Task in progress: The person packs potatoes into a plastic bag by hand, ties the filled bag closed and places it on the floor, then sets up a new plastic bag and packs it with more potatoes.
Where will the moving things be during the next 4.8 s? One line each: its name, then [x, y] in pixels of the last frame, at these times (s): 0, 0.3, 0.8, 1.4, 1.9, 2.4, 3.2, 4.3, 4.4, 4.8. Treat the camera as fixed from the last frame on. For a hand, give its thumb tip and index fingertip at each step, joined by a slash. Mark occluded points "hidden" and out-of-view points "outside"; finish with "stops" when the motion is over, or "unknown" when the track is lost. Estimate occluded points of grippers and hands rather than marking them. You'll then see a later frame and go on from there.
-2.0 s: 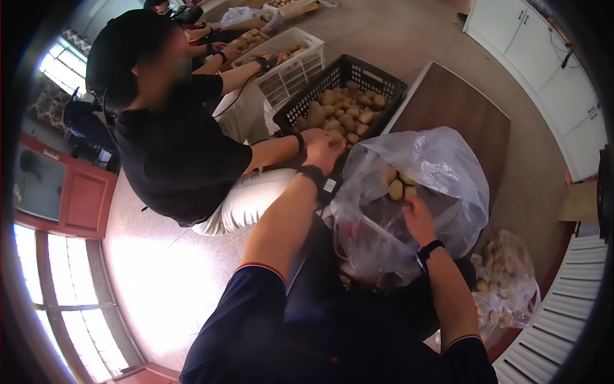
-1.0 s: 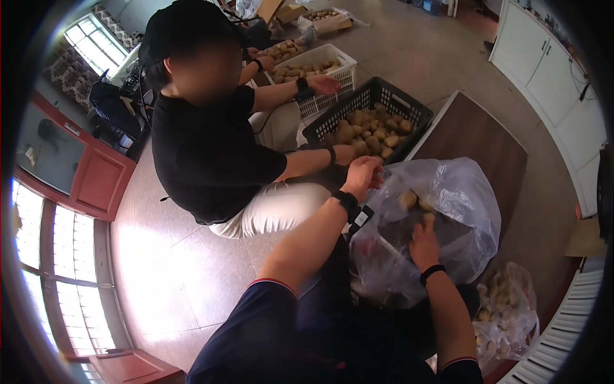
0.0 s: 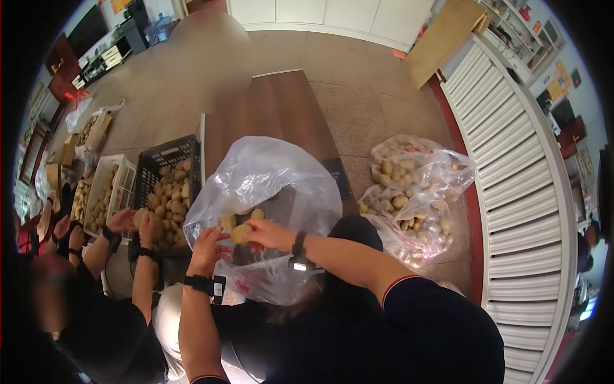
round yellow potato: [241, 233] [237, 236] [205, 226] [173, 237] [168, 237] [180, 232] hidden hidden hidden hidden
small tan potato: hidden hidden hidden hidden hidden [263, 222] [253, 228] [193, 227] [182, 229] [170, 236]
left hand: [218, 228]/[224, 229] [237, 230]/[243, 230] [198, 222]/[206, 218] [167, 238]/[169, 233] [174, 235]/[172, 237] [180, 239]/[172, 229] [222, 224]/[227, 225] [185, 221]/[193, 218] [173, 223]/[182, 221] [160, 235]/[167, 230]
right hand: [244, 234]/[242, 229] [241, 236]/[242, 238] [250, 226]/[249, 223] [263, 230]/[252, 215] [263, 232]/[256, 220] [269, 235]/[260, 226] [250, 228]/[251, 231] [255, 233]/[252, 222] [253, 230]/[250, 217] [249, 224]/[240, 207]

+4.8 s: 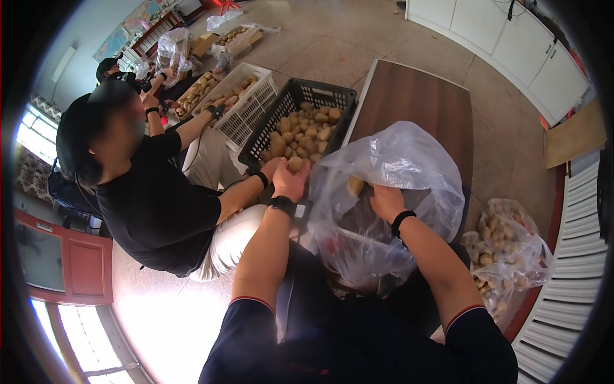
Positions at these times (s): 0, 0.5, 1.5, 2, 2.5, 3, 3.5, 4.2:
large oval yellow potato: hidden [379, 187] [373, 203] [360, 192] [303, 161] [312, 156] stops
left hand: [287, 158]/[294, 158] [280, 158]/[289, 158] [363, 192]/[362, 192] [359, 180]/[363, 189] [290, 157]/[301, 155] [286, 159]/[292, 159] [334, 167]/[340, 172] [342, 172]/[345, 176]
right hand: [374, 198]/[375, 180] [379, 195]/[375, 181] [370, 208]/[367, 201] [376, 197]/[373, 210] [375, 203]/[374, 213] [380, 197]/[383, 193] [387, 172]/[388, 166] [388, 181]/[388, 174]

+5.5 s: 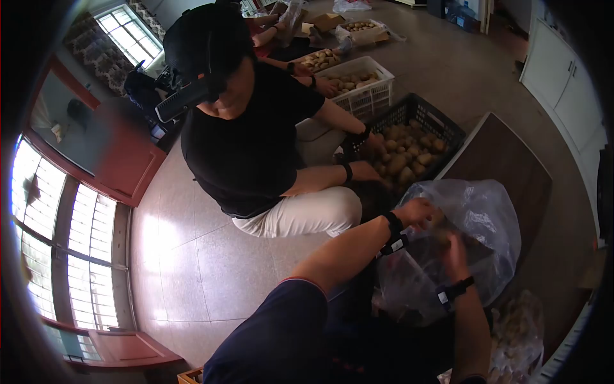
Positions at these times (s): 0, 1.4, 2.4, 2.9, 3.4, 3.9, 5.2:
oblong tan potato: [439, 227] [391, 174] [410, 168] [410, 168] [410, 168] [410, 168] hidden
oval tan potato: hidden hidden [460, 244] [452, 240] [441, 241] [437, 210] [408, 165]
left hand: [434, 209]/[432, 212] [392, 175]/[392, 170] [390, 169]/[394, 170] [426, 194]/[426, 198] [451, 235]/[447, 243] [439, 200]/[441, 207] [420, 185]/[422, 192]
right hand: [450, 231]/[444, 230] [464, 249]/[471, 237] [458, 253]/[464, 240] [458, 236]/[449, 239] [449, 239]/[438, 245] [448, 239]/[440, 248] [442, 236]/[445, 231]

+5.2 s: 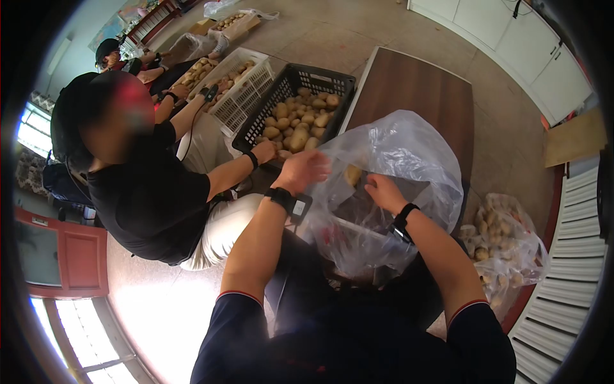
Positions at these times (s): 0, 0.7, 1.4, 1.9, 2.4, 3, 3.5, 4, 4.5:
large yellow-brown potato: [353, 175] [349, 173] [372, 188] [383, 184] [378, 186] [355, 177] [303, 151] [291, 148] [295, 140]
left hand: [316, 152]/[322, 157] [336, 162]/[337, 162] [334, 166]/[333, 167] [342, 172]/[341, 174] [356, 177]/[352, 175] [357, 165]/[357, 171] [291, 145]/[299, 145] [290, 155]/[286, 150] [309, 150]/[313, 151]
right hand: [367, 187]/[369, 181] [347, 171]/[354, 157] [370, 195]/[377, 176] [378, 206]/[376, 188] [382, 189]/[377, 177] [372, 188]/[374, 179] [385, 194]/[385, 172] [383, 194]/[384, 176] [381, 200]/[381, 180]

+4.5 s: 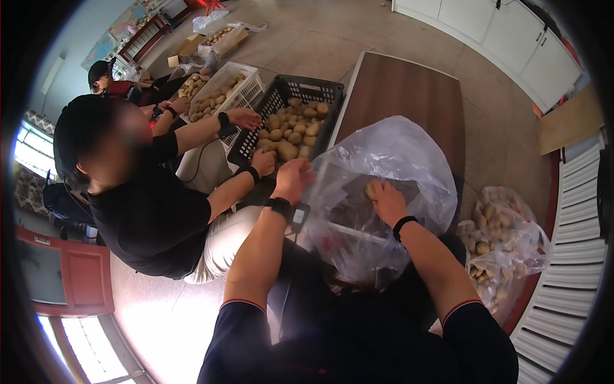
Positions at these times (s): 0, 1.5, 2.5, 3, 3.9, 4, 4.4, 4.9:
large translucent plastic bag: [380, 197] [380, 197] [385, 200] [375, 178] [250, 121] [250, 126] [264, 143] [261, 137]
medium tan potato: [372, 191] [286, 165] hidden hidden hidden hidden hidden hidden
left hand: [300, 159]/[305, 160] [278, 160]/[283, 159] [315, 180]/[316, 183] [328, 136]/[332, 140] [223, 104]/[221, 102] [235, 142]/[229, 127] [222, 150]/[223, 152] [218, 151]/[215, 149]
right hand: [375, 203]/[374, 183] [365, 199]/[364, 207] [460, 165]/[460, 163] [435, 131]/[427, 122] [415, 222]/[421, 195] [425, 226]/[433, 202] [445, 238]/[457, 217] [457, 270]/[456, 268]

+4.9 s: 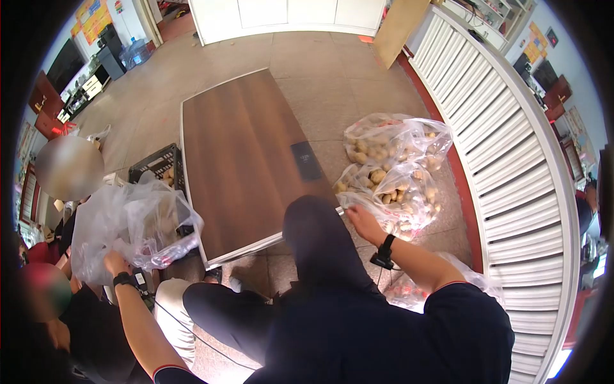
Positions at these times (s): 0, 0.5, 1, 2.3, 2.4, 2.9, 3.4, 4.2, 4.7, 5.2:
large translucent plastic bag: [134, 227] [96, 198] [57, 220] [57, 220] [57, 220] [57, 220] [57, 220] [57, 220] hidden hidden
left hand: [120, 258]/[117, 258] [131, 235]/[125, 236] [169, 227]/[171, 221] [246, 183]/[251, 185] [247, 185]/[252, 188] [236, 190]/[241, 192] [262, 238]/[260, 234] [268, 241]/[273, 232] [330, 242]/[326, 232] [318, 225]/[306, 236]
right hand: [349, 211]/[350, 210] [362, 274]/[372, 277] [347, 231]/[342, 236] [405, 307]/[407, 312] [409, 312]/[410, 320] [422, 262]/[426, 255] [395, 217]/[394, 210] [399, 226]/[403, 214] [459, 271]/[463, 271] [485, 334]/[490, 335]

